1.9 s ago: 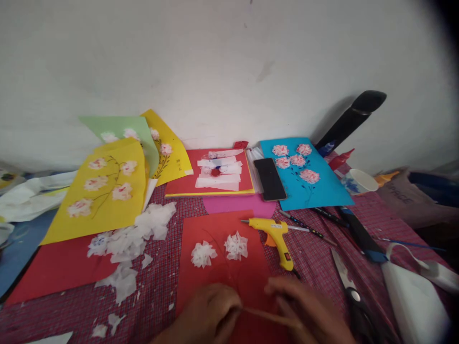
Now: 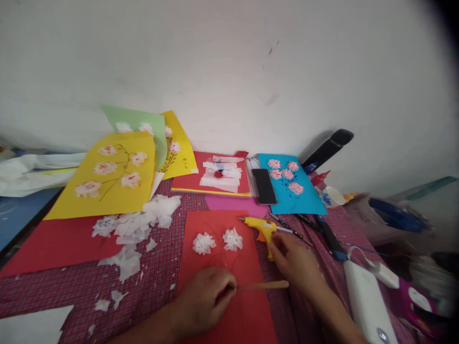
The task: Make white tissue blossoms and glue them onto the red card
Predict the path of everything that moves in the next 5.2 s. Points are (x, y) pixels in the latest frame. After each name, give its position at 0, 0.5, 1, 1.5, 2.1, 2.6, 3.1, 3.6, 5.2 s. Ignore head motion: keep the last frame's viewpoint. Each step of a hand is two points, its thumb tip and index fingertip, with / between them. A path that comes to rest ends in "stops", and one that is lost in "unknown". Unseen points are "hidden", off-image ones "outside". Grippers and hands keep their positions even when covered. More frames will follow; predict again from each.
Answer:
yellow hot glue gun: (264, 229) (280, 227) (311, 219) (278, 234) (265, 233) (265, 232) (265, 230) (261, 238) hidden
right hand: (273, 244)/(272, 246) (280, 241)/(278, 236) (300, 232)/(303, 227) (273, 245)/(272, 249) (264, 246)/(261, 246) (263, 245)/(258, 243) (265, 243)/(259, 241) (268, 245)/(266, 253) unknown

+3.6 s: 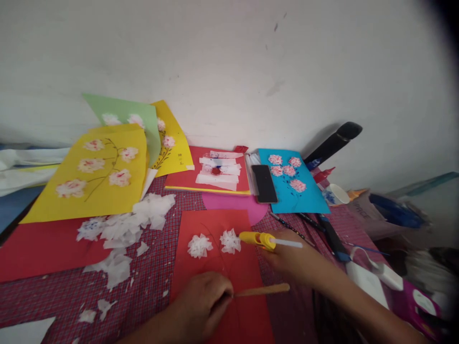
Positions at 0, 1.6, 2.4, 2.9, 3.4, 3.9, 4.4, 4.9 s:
yellow hot glue gun: (260, 240) hidden (278, 238) stops
thin wooden stick: (261, 290) (257, 284) (259, 234) (249, 225) stops
left hand: (227, 297)/(231, 301) (226, 296)/(229, 299) (238, 248)/(244, 244) (232, 229)/(239, 229) (226, 240)/(238, 238) stops

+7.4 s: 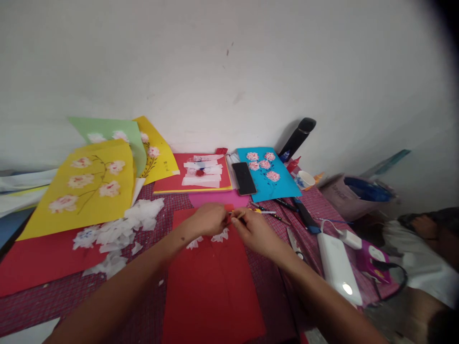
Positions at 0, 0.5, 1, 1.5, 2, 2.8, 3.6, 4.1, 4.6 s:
thin wooden stick: (240, 216) (242, 216) (242, 217) (243, 217) (243, 218) (248, 247) stops
left hand: (228, 221)/(221, 225) (226, 221)/(222, 224) (224, 221)/(220, 225) (225, 222)/(221, 225) (226, 220)/(222, 224) (196, 230)/(203, 228) (187, 328)/(200, 297) (193, 320)/(193, 278) (212, 331)/(216, 287)
right hand: (235, 219)/(230, 223) (236, 218)/(231, 220) (238, 219)/(233, 222) (237, 219)/(232, 221) (236, 220)/(231, 222) (259, 266)/(248, 257) (252, 279)/(245, 268) stops

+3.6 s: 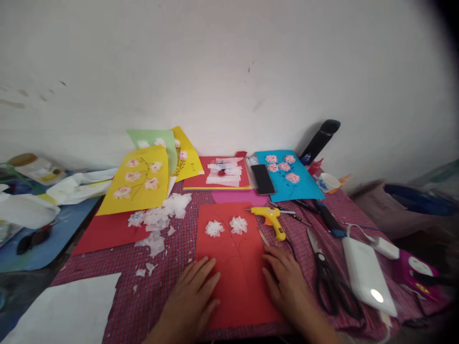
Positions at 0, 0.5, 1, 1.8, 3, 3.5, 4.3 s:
small white tissue piece: hidden hidden hidden hidden hidden (155, 244) (173, 263)
left hand: (211, 299)/(222, 276) (216, 294)/(216, 261) (233, 306)/(236, 270) (198, 289)/(200, 265) (140, 263)/(147, 256) (151, 250)/(151, 256) (169, 268)/(171, 266)
right hand: (269, 269)/(263, 259) (270, 271)/(262, 260) (269, 270)/(262, 260) (273, 264)/(266, 258) (278, 250)/(273, 246) (280, 259)/(274, 254) (278, 244)/(275, 244)

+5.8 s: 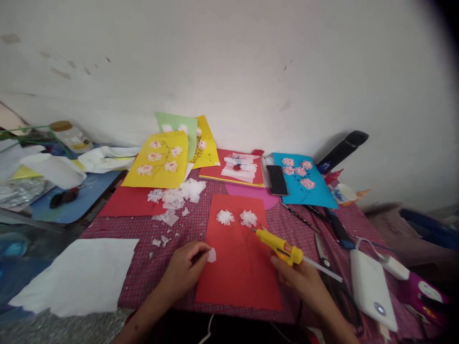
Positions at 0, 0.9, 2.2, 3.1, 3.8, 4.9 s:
yellow hot glue gun: (281, 247) (250, 249) (245, 248) (252, 246) (245, 249) (252, 245)
right hand: (272, 259)/(269, 258) (246, 260)/(243, 254) (242, 257)/(234, 250) (248, 254)/(246, 260) (242, 257)/(235, 247) (248, 254)/(242, 243)

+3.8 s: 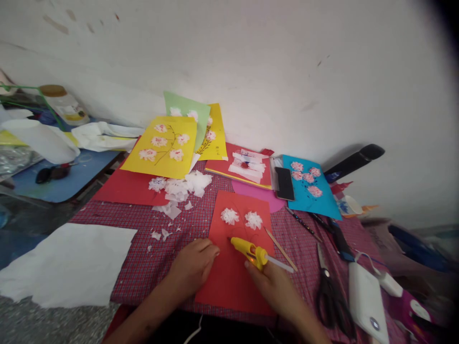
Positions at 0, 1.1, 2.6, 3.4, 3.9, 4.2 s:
yellow hot glue gun: (250, 252) (257, 249) (261, 250) (250, 248) (269, 243) (267, 241)
right hand: (248, 261)/(239, 249) (254, 259)/(246, 245) (256, 260)/(249, 252) (253, 259)/(238, 243) (267, 256)/(263, 259) (262, 253)/(265, 262)

